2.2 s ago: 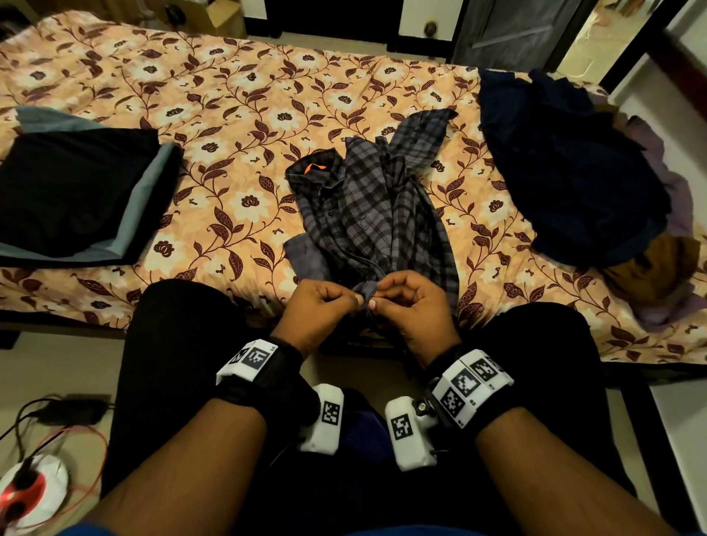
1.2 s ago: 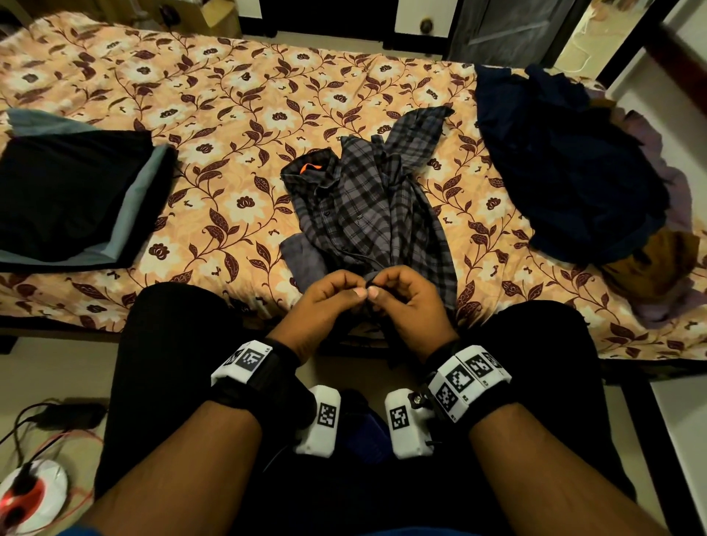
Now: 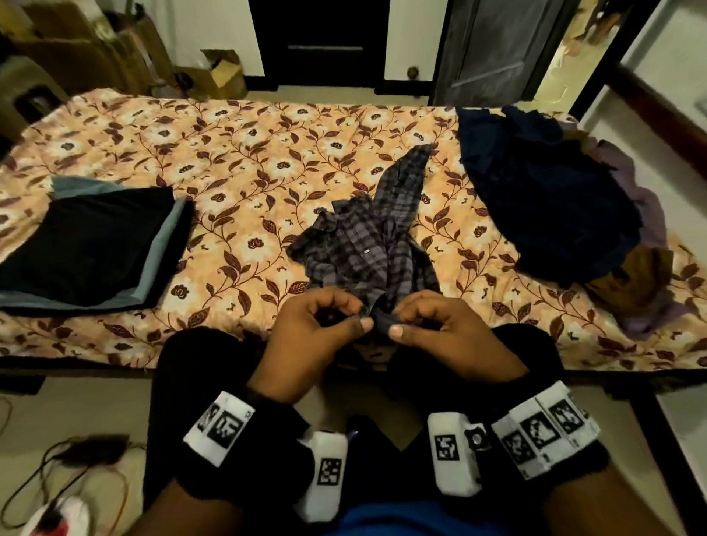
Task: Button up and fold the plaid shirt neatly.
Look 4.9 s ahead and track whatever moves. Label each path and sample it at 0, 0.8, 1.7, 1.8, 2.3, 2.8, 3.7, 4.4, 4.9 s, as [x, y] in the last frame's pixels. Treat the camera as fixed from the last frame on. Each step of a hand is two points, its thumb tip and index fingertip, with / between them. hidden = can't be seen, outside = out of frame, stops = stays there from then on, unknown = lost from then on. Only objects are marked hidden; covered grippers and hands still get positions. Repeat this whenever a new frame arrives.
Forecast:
gray and black plaid shirt: [370, 252] [356, 154] [355, 214] [355, 213] [364, 214] [367, 208] [372, 193] [363, 200] [360, 214]
left hand: [365, 322]/[357, 315] [326, 159]/[333, 164] [354, 272]/[362, 267] [353, 271]/[357, 262] [372, 265]/[382, 259] [353, 262]/[374, 242] [345, 215]/[365, 201] [372, 261]/[381, 226] [377, 275]/[374, 281]
right hand: [391, 332]/[398, 337] [388, 172]/[378, 183] [374, 269]/[364, 261] [373, 273]/[366, 259] [385, 270]/[377, 261] [405, 236]/[398, 236] [414, 220]/[414, 227] [379, 264]/[379, 258] [388, 262]/[382, 265]

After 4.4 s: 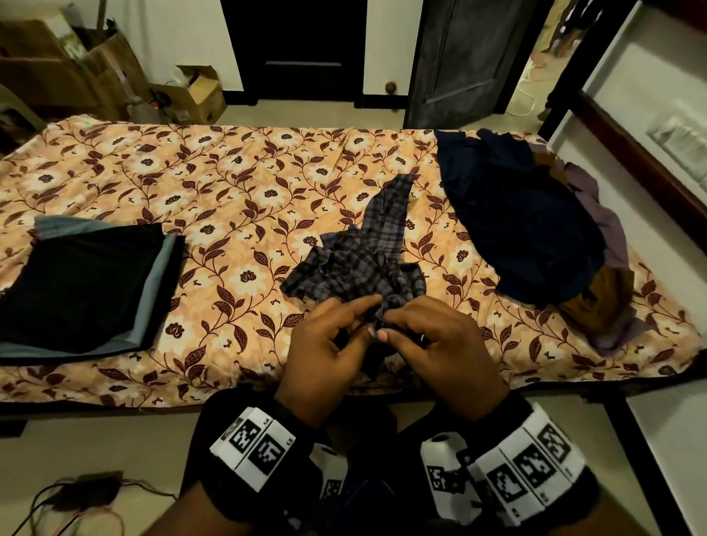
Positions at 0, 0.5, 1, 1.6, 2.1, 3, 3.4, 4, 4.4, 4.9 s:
gray and black plaid shirt: [362, 271] [359, 279] [360, 285] [356, 280] [360, 285] [381, 284] [362, 221] [346, 304] [342, 300] [354, 294]
left hand: [373, 328]/[380, 294] [377, 338]/[375, 342] [361, 361]/[362, 359] [352, 348]/[345, 355] [363, 378]/[366, 380] [334, 269]/[329, 275] [195, 209]/[200, 213] [213, 314]/[219, 327] [270, 269]/[290, 260] [285, 241]/[277, 236]
right hand: [381, 332]/[379, 322] [386, 324]/[381, 323] [369, 342]/[367, 341] [370, 345]/[371, 346] [429, 309]/[410, 296] [463, 300]/[452, 282] [555, 265]/[538, 252] [461, 310]/[470, 308] [402, 289]/[392, 266] [441, 241]/[440, 240]

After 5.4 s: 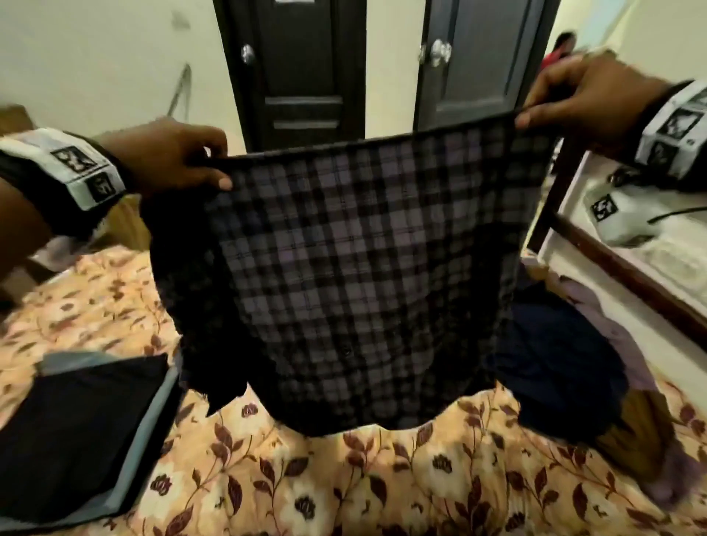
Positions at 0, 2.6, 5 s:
gray and black plaid shirt: [365, 276] [533, 3] [360, 402]

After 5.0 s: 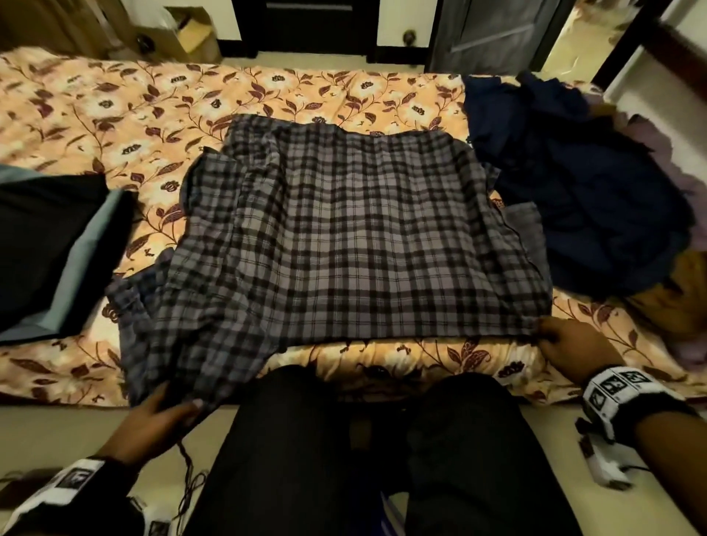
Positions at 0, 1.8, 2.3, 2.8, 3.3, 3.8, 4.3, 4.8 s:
gray and black plaid shirt: [348, 243] [334, 239] [320, 232] [334, 262] [318, 231] [298, 240] [339, 252] [351, 248]
left hand: [197, 399]/[189, 386] [191, 167]/[184, 177] [281, 254]/[297, 257] [299, 263]/[294, 244] [249, 198]/[216, 187] [149, 154]/[121, 131] [319, 239]/[300, 217] [319, 238]/[300, 214]
right hand: [539, 345]/[532, 337] [480, 219]/[502, 215] [335, 155]/[318, 125] [269, 211]/[244, 171] [254, 19]/[251, 3] [403, 214]/[410, 194] [483, 228]/[492, 225] [507, 205]/[516, 206]

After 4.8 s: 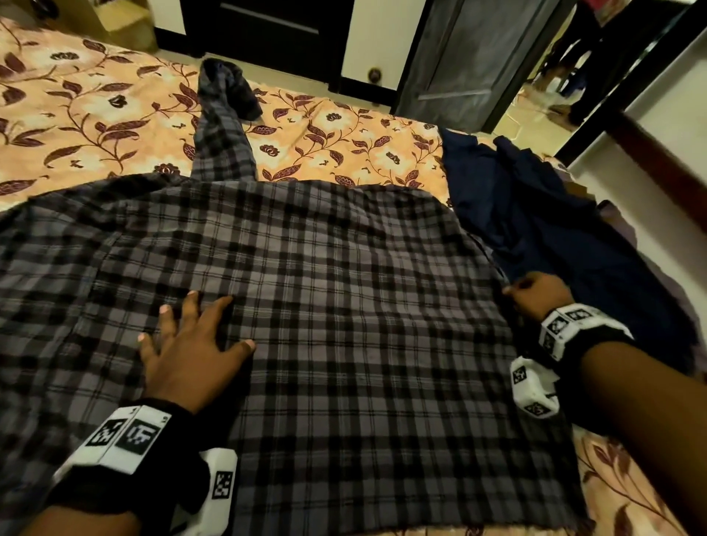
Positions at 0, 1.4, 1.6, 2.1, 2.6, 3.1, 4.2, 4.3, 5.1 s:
gray and black plaid shirt: [298, 343] [287, 360] [273, 368] [259, 324] [241, 331] [241, 381] [267, 343] [275, 332] [240, 315]
left hand: [251, 333]/[225, 289] [165, 308]/[163, 302] [97, 242]/[104, 240] [129, 169]/[115, 163] [17, 291]/outside outside [106, 200]/[76, 181] [129, 199]/[103, 204] [121, 349]/[123, 299]
right hand: [502, 296]/[511, 298] [501, 362]/[506, 338] [471, 316]/[481, 311] [343, 188]/[343, 180] [386, 302]/[396, 280] [522, 490]/[526, 487] [410, 246]/[433, 222] [403, 248]/[430, 218] [417, 334]/[434, 301]

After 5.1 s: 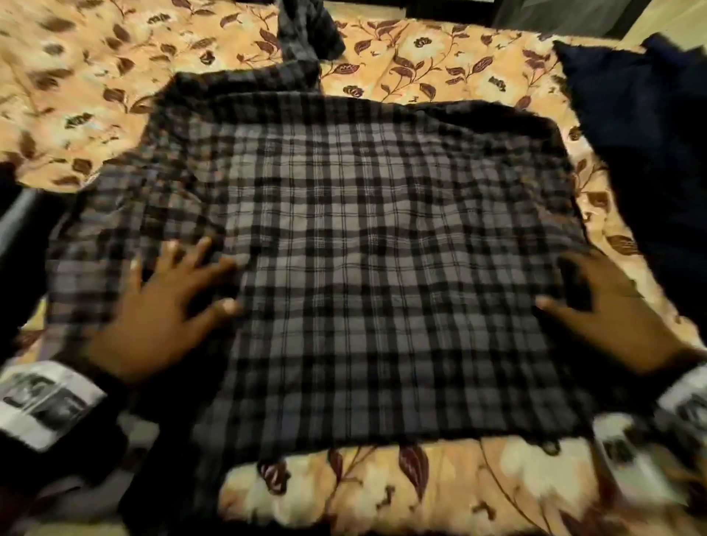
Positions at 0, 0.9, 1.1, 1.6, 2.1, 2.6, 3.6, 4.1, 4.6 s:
gray and black plaid shirt: [337, 271] [317, 297] [303, 290] [302, 281] [282, 274] [294, 276] [297, 262] [336, 268] [355, 257]
left hand: [236, 301]/[232, 255] [257, 334]/[253, 286] [306, 328]/[311, 291] [360, 382]/[328, 327] [366, 366]/[335, 311] [372, 370]/[340, 312] [338, 311]/[317, 264] [306, 216]/[289, 196] [351, 219]/[329, 184]
right hand: [534, 297]/[554, 259] [458, 376]/[476, 337] [329, 367]/[334, 326] [584, 359]/[628, 325] [638, 392]/[674, 380] [662, 468]/[669, 484] [467, 283]/[481, 234] [514, 224]/[528, 210] [534, 182]/[539, 178]

